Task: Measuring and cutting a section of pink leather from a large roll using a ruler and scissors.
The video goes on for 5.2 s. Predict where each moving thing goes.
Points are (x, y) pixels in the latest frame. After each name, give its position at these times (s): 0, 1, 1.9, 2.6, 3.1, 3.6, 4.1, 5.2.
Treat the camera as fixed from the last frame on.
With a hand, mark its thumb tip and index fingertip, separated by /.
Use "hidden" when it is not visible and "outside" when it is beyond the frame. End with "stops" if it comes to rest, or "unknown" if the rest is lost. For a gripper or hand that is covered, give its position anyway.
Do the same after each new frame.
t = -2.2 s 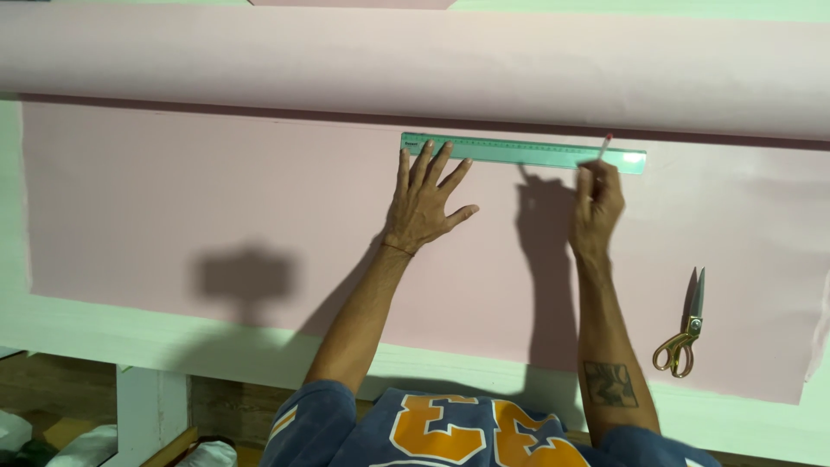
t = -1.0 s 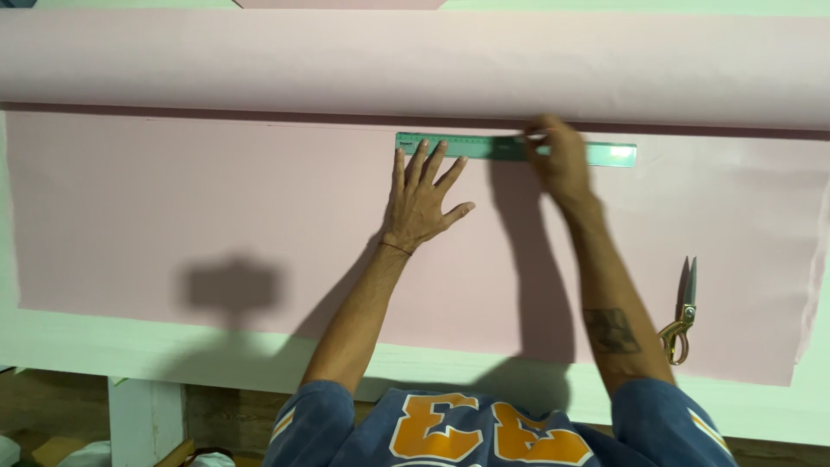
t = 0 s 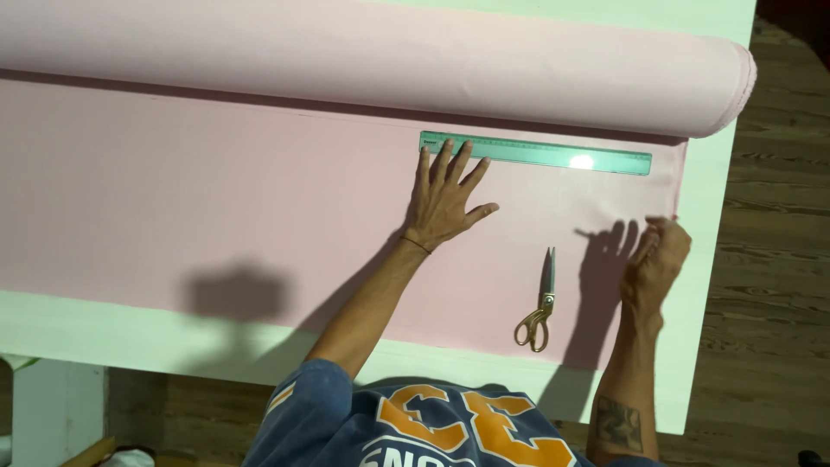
green plastic ruler: (536, 153) (547, 159) (550, 161) (549, 161) (547, 163) (548, 160) (546, 160) (558, 175)
clear pen with red end: (655, 226) (645, 208) (642, 208) (640, 208) (653, 201) (480, 131) (490, 132) (757, 232)
left hand: (497, 207)/(487, 157) (499, 216)/(491, 165) (499, 217)/(493, 166) (500, 216)/(492, 166) (498, 216)/(491, 166) (484, 220)/(471, 180) (486, 216)/(472, 183) (514, 228)/(505, 179)
right hand: (658, 231)/(641, 223) (636, 206)/(637, 211) (634, 206)/(637, 209) (632, 205)/(636, 210) (637, 196)/(635, 195) (460, 129)/(463, 122) (471, 134)/(473, 128) (747, 226)/(750, 223)

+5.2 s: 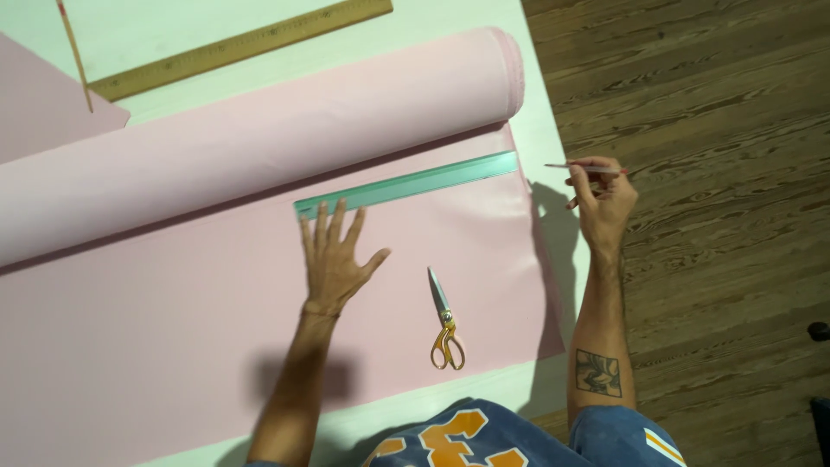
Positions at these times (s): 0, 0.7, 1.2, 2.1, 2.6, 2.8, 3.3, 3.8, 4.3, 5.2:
green plastic ruler: (407, 185) (441, 174) (439, 173) (439, 172) (438, 173) (438, 172) (438, 176) (355, 239) (246, 318) (242, 362)
clear pen with red end: (587, 169) (504, 155) (488, 150) (484, 147) (482, 147) (478, 146) (570, 143) (523, 252) (448, 264) (406, 264)
gold-handled scissors: (445, 320) (445, 320) (445, 320) (445, 320) (445, 320) (445, 320) (445, 320) (445, 320) (418, 325) (361, 326)
left hand: (390, 249)/(362, 209) (421, 238)/(395, 196) (420, 239)/(394, 197) (419, 238)/(393, 195) (419, 239)/(393, 196) (418, 239)/(392, 197) (418, 240)/(393, 198) (344, 305)/(317, 275) (255, 382)/(222, 366) (234, 420)/(199, 394)
right hand: (577, 167)/(580, 162) (494, 153)/(496, 152) (469, 151)/(471, 150) (467, 149)/(468, 149) (465, 149)/(467, 148) (462, 149)/(465, 147) (556, 142)/(563, 134) (519, 255)/(517, 260) (443, 279)/(459, 281) (395, 302)/(410, 284)

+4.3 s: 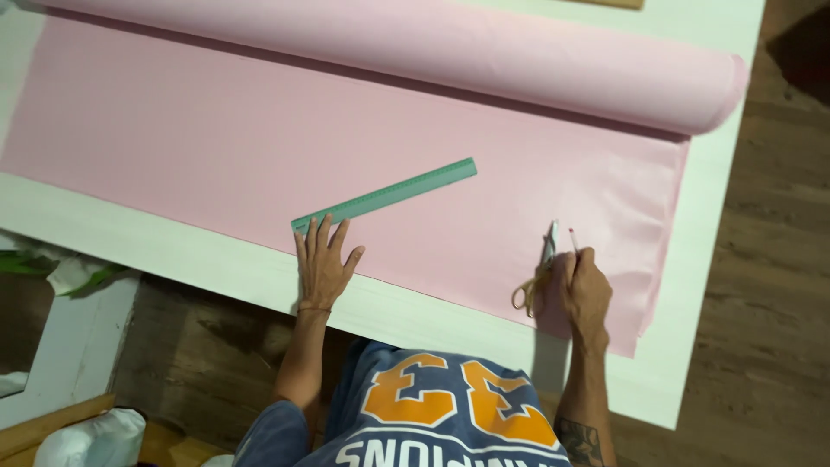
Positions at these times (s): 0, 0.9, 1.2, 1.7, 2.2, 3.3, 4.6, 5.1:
green plastic ruler: (386, 196) (345, 222) (395, 260) (408, 254) (437, 233) (481, 217) (447, 279) (448, 263)
clear pen with red end: (576, 246) (539, 227) (356, 165) (279, 215) (471, 257) (574, 260) (536, 352) (472, 273)
gold-handled scissors: (543, 267) (501, 240) (327, 180) (191, 180) stops
left hand: (363, 248)/(346, 221) (328, 267)/(319, 230) (356, 300)/(350, 276) (368, 295)/(379, 255) (399, 268)/(397, 233) (434, 258)/(431, 215) (388, 299)/(389, 272) (279, 218)/(267, 198)
right hand: (566, 255)/(574, 267) (506, 254)/(528, 247) (361, 201)/(363, 177) (264, 224)/(275, 217) (469, 263)/(467, 251) (559, 257)/(577, 238) (522, 331)/(539, 322) (487, 297)/(478, 271)

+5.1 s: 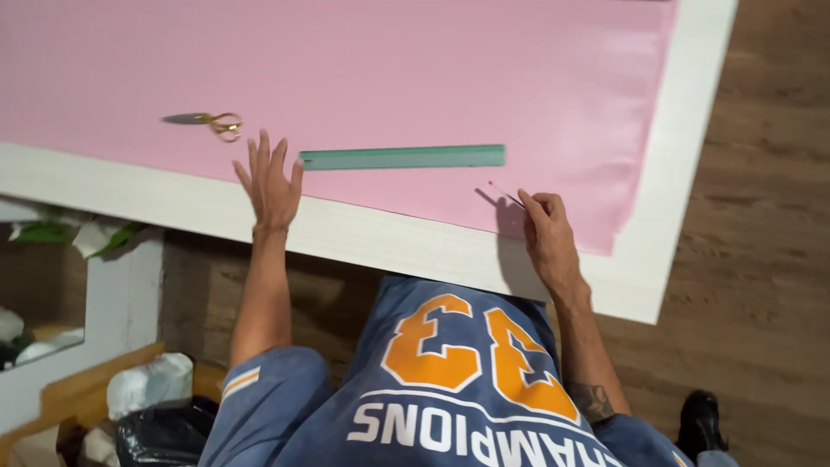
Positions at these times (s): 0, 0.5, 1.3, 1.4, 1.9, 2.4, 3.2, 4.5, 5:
clear pen with red end: (511, 197) (458, 143) (494, 145) stops
gold-handled scissors: (207, 121) (250, 124) (401, 140) (431, 176) (691, 309) outside (792, 347) (799, 313) (797, 309)
left hand: (300, 162)/(285, 141) (261, 143)/(275, 114) (386, 153)/(407, 144) (441, 178)/(438, 178) (611, 257)/(609, 257) (660, 300)/(684, 270) (667, 254)/(668, 252) (680, 267)/(681, 261) (689, 270)/(695, 263)
right hand: (529, 221)/(518, 193) (467, 166)/(457, 149) (469, 203)/(461, 182) (477, 218)/(471, 203) (587, 297)/(594, 280) (806, 340)/(722, 339) (712, 322)/(672, 347) (723, 290)/(670, 306) (715, 297)/(672, 312)

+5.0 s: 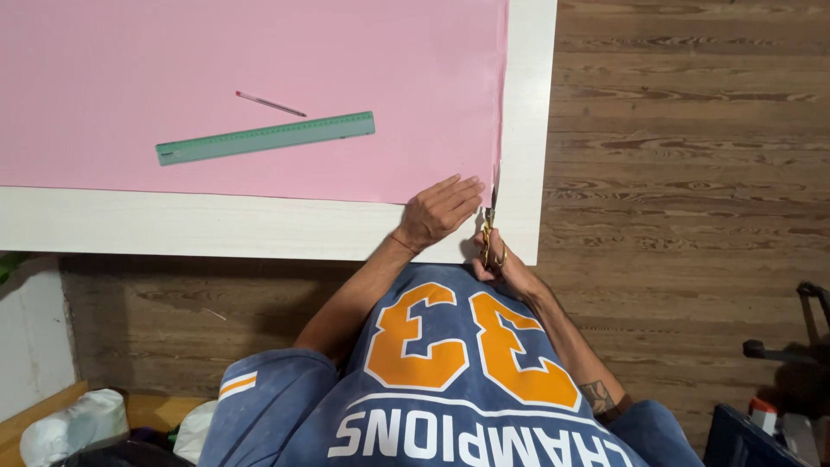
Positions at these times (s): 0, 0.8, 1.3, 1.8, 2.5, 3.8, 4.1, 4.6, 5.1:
gold-handled scissors: (490, 217) (489, 211) (492, 210) (493, 199) (494, 198) (494, 185) (495, 181) (497, 175) (495, 169)
right hand: (500, 225)/(477, 246) (489, 224)/(478, 248) (492, 222)/(479, 242) (493, 210)/(479, 230) (494, 211)/(479, 231) (491, 199)/(481, 219) (485, 198)/(480, 215) (495, 189)/(476, 206) (485, 185)/(475, 202)

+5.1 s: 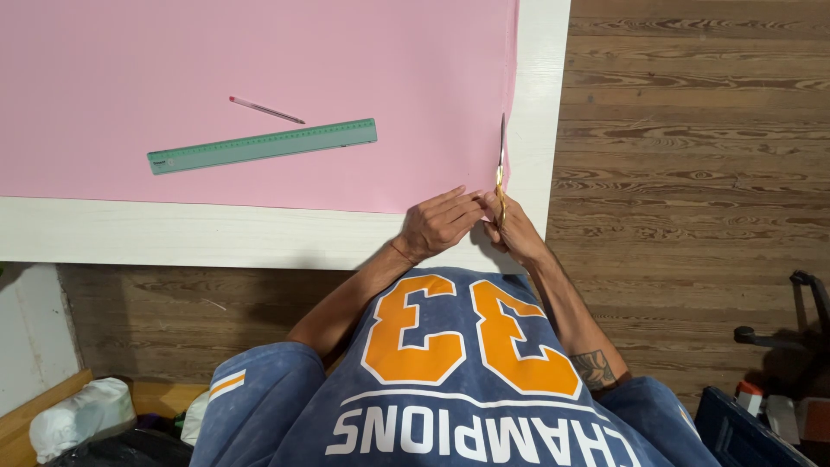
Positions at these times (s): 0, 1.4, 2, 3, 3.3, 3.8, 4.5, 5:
gold-handled scissors: (501, 171) (496, 182) (498, 173) (498, 160) (499, 151) (496, 143) (498, 126) (497, 119)
left hand: (479, 216)/(482, 211) (483, 256)/(487, 212) (491, 262)/(484, 213) stops
right hand: (491, 189)/(480, 204) (500, 188)/(482, 219) (499, 182)/(477, 209) (496, 174)/(487, 197) (499, 162)/(481, 188) (493, 157)/(489, 185) (496, 138)/(481, 162) (490, 130)/(486, 158)

